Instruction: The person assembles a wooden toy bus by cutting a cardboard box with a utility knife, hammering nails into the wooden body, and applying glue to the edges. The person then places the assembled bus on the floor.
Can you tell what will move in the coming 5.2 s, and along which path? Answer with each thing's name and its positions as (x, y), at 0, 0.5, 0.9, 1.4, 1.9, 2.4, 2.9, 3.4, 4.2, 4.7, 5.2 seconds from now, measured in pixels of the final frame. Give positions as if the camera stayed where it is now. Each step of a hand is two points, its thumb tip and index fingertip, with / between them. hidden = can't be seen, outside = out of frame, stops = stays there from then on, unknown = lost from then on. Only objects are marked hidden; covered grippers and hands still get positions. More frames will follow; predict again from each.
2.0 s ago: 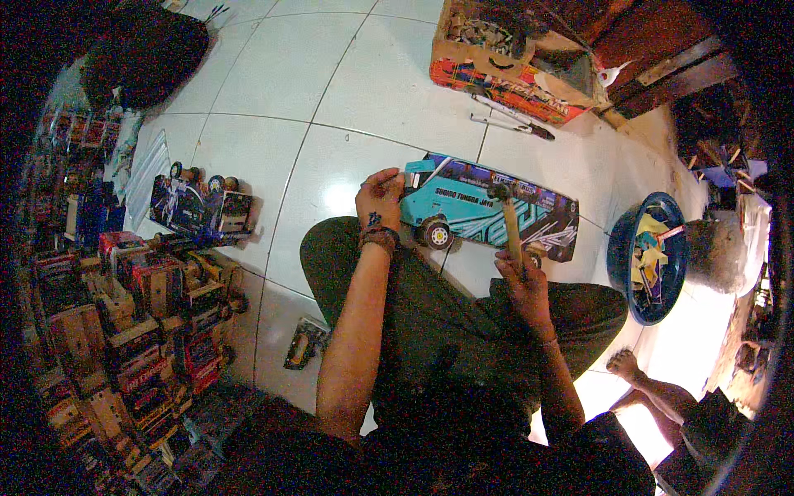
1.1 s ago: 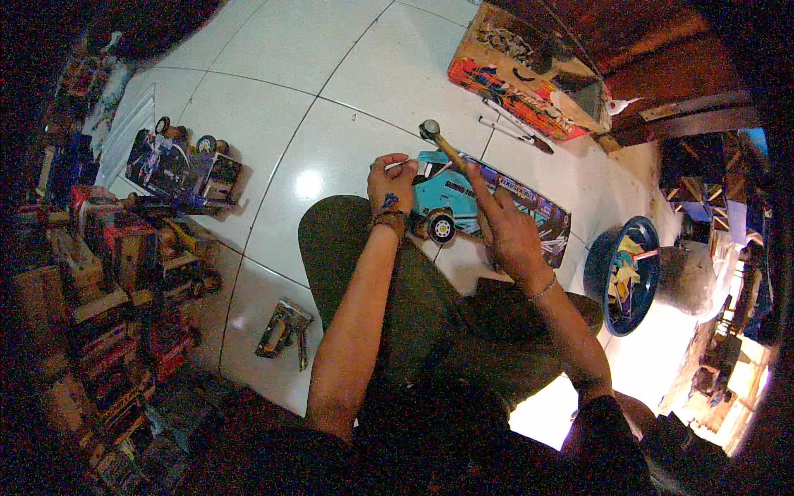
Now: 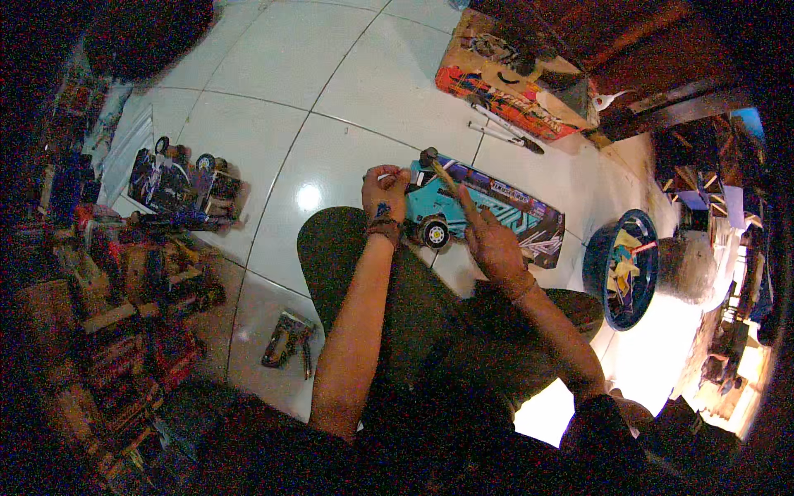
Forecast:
turquoise toy bus: (486, 211) (481, 215) (483, 217) (483, 217) (483, 217) (483, 217) (483, 217) (483, 217) (471, 226) stops
wooden-handled hammer: (452, 188) (552, 215) (565, 237) (563, 238) (562, 239) (570, 240) (563, 238) (573, 210) (412, 131) (421, 135) (421, 135)
metal staple gun: (289, 342) (289, 342) (302, 333) (288, 337) (321, 171) (428, 148) (415, 149) (417, 143) (409, 132) (411, 150) (410, 152)
left hand: (408, 169)/(393, 168) (405, 177)/(385, 164) (296, 302)/(289, 291) (298, 350)/(283, 329) (282, 217)/(272, 204) (385, 181)/(349, 167) (374, 177)/(344, 163) (375, 169)/(344, 158) (382, 143)/(354, 125) (367, 175)/(336, 163) (373, 174)/(341, 166)
right hand: (473, 231)/(468, 188) (547, 237)/(565, 218) (546, 251)/(544, 253) (554, 246)/(544, 252) (548, 250)/(542, 256) (548, 256)/(550, 256) (547, 257)/(547, 259) (536, 240)/(553, 236) (401, 179)/(429, 159) (404, 186)/(435, 159) (404, 188)/(435, 161)

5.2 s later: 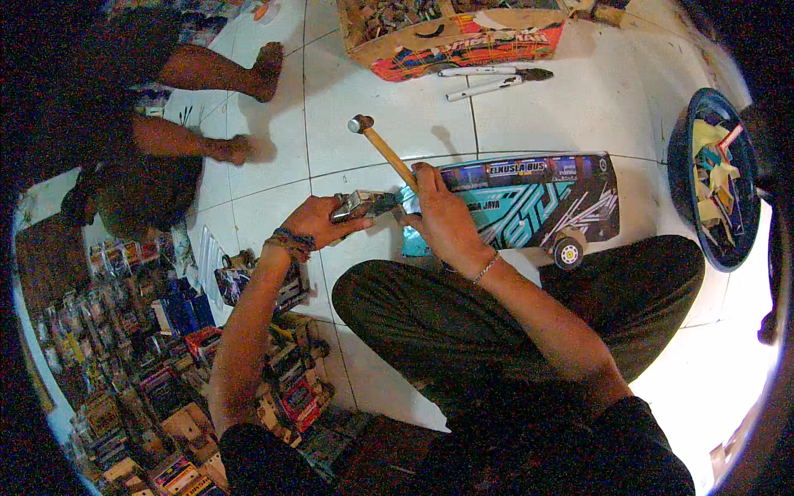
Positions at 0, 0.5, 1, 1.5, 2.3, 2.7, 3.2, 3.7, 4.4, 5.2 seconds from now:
turquoise toy bus: (511, 205) (511, 205) (509, 204) (509, 202) (512, 187) (520, 186) (543, 167) (547, 185) stops
wooden-handled hammer: (391, 156) (389, 160) (391, 157) (395, 150) (627, 154) (650, 142) (675, 180) (670, 195) (685, 188) (473, 139)
metal staple gun: (365, 206) (369, 205) (366, 205) (338, 222) (335, 330) stops
small toy bus trim piece: hidden hidden hidden hidden hidden hidden hidden hidden (357, 73) (441, 190)
left hand: (369, 223)/(347, 224) (367, 222)/(351, 209) (372, 215)/(355, 203) (364, 210)/(342, 200) (361, 186)/(382, 212) (406, 173)/(411, 179) (436, 208)/(438, 171) (371, 24)/(369, 20) (338, 74)/(354, 55) (431, 191)/(440, 173)
right hand: (407, 218)/(420, 174) (408, 217)/(421, 173) (411, 216)/(420, 173) (410, 213)/(421, 165) (618, 154)/(614, 160) (639, 153)/(629, 152) (654, 194)/(653, 186) (644, 215)/(645, 209) (656, 212)/(653, 198) (458, 199)/(475, 184)

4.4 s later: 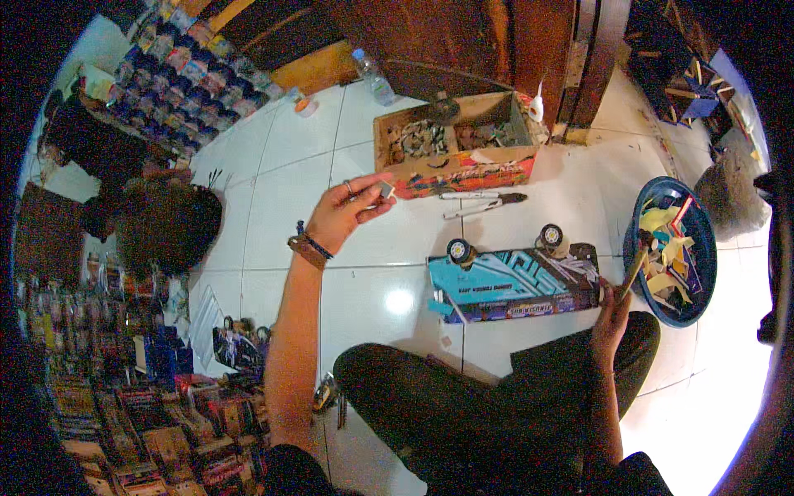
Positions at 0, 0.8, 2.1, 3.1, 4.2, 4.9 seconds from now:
wooden-handled hammer: (633, 268) (461, 249) (493, 315) (470, 308) (470, 260) (439, 249)
small toy bus trim piece: (387, 191) (434, 287) (444, 284) (439, 281) (440, 279) hidden
left hand: (375, 190)/(386, 177) (427, 287)/(435, 274) (438, 285)/(437, 277) (439, 283)/(441, 277) (432, 281)/(434, 266) (349, 407)/(325, 392)
right hand: (608, 293)/(606, 283) (447, 294)/(460, 283) (502, 343)/(507, 319) (497, 339)/(477, 310) (471, 295)/(479, 273) (442, 284)/(458, 278)

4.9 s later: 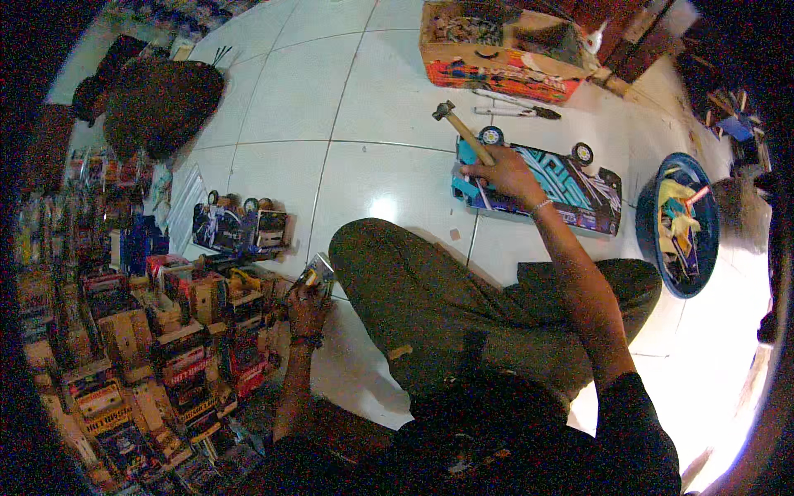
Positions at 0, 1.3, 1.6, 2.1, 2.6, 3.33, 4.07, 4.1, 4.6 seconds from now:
wooden-handled hammer: (469, 136) (459, 133) (457, 134) (456, 133) (455, 133) (584, 161) (598, 198) (600, 198) (604, 206)
metal staple gun: (314, 278) (436, 184) (449, 181) (446, 180) (441, 179) (290, 247) hidden hidden hidden
left hand: (330, 302)/(306, 282) (412, 198)/(395, 178) (424, 198)/(401, 179) (425, 195)/(401, 176) (426, 193)/(399, 173) (305, 245)/(299, 233) (512, 226)/(558, 165) (513, 224)/(557, 161) (530, 167)/(527, 163)
right hand: (466, 171)/(481, 171) (451, 173)/(468, 171) (449, 176)/(466, 169) (448, 177)/(465, 165) (450, 174)/(467, 165) (574, 183)/(584, 176) (597, 220)/(602, 210) (599, 220)/(606, 210) (566, 264)/(571, 246)

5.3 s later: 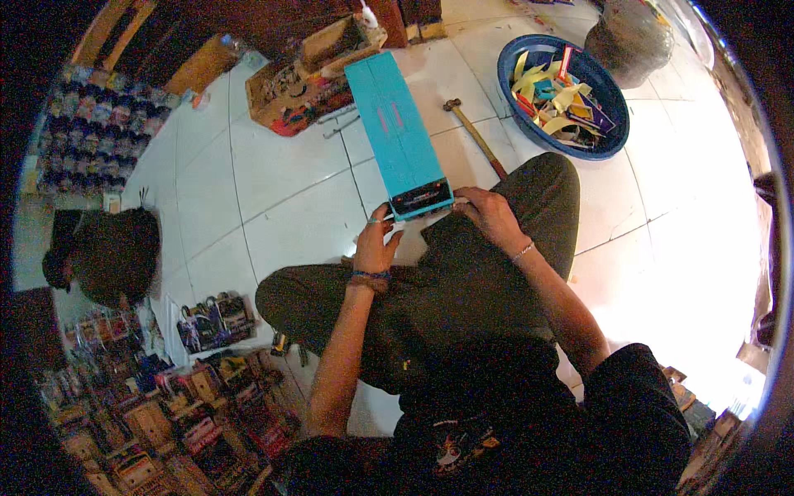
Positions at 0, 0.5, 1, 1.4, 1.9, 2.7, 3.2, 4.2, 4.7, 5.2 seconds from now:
turquoise toy bus: (397, 134) (399, 138) (399, 138) (399, 137) (400, 137) (409, 134) (414, 138) (384, 147) stops
white glue bottle: (368, 17) (368, 17) (368, 17) (368, 17) (368, 17) (368, 17) (380, 14) (517, 215) (508, 216) (504, 217)
left hand: (398, 231)/(386, 206) (404, 225)/(391, 221) (406, 226)/(388, 224) (408, 228)/(390, 226) (405, 229)/(390, 218) (415, 232)/(404, 225) (423, 240)/(409, 231) (395, 250)/(383, 248) stops
right hand: (458, 207)/(456, 196) (456, 208)/(460, 198) (458, 209)/(462, 202) (457, 210)/(459, 205) (457, 212)/(459, 203) (468, 131)/(471, 126) (380, 24)/(394, 22) (503, 223)/(505, 222) (494, 224)/(497, 220) (487, 226)/(494, 220)

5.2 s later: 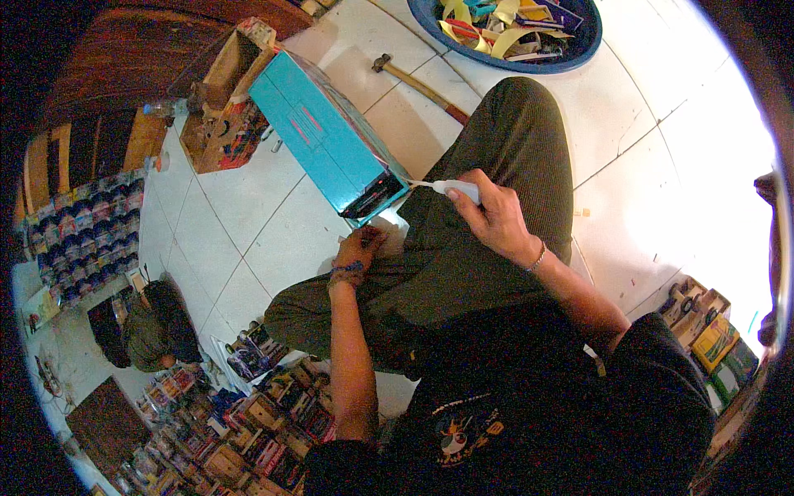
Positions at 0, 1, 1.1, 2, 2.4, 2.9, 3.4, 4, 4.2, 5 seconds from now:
white glue bottle: (458, 191) (450, 195) (450, 195) (463, 176) (482, 170) (469, 146) (450, 133) (439, 133) (435, 132) (463, 140)
right hand: (453, 196)/(460, 185) (438, 207)/(445, 191) (437, 208)/(445, 191) (461, 191)/(459, 168) (470, 181)/(470, 158) (456, 159)/(464, 145) (433, 141)/(450, 132) (422, 142)/(440, 136) (419, 141)/(436, 135) (447, 144)/(462, 141)

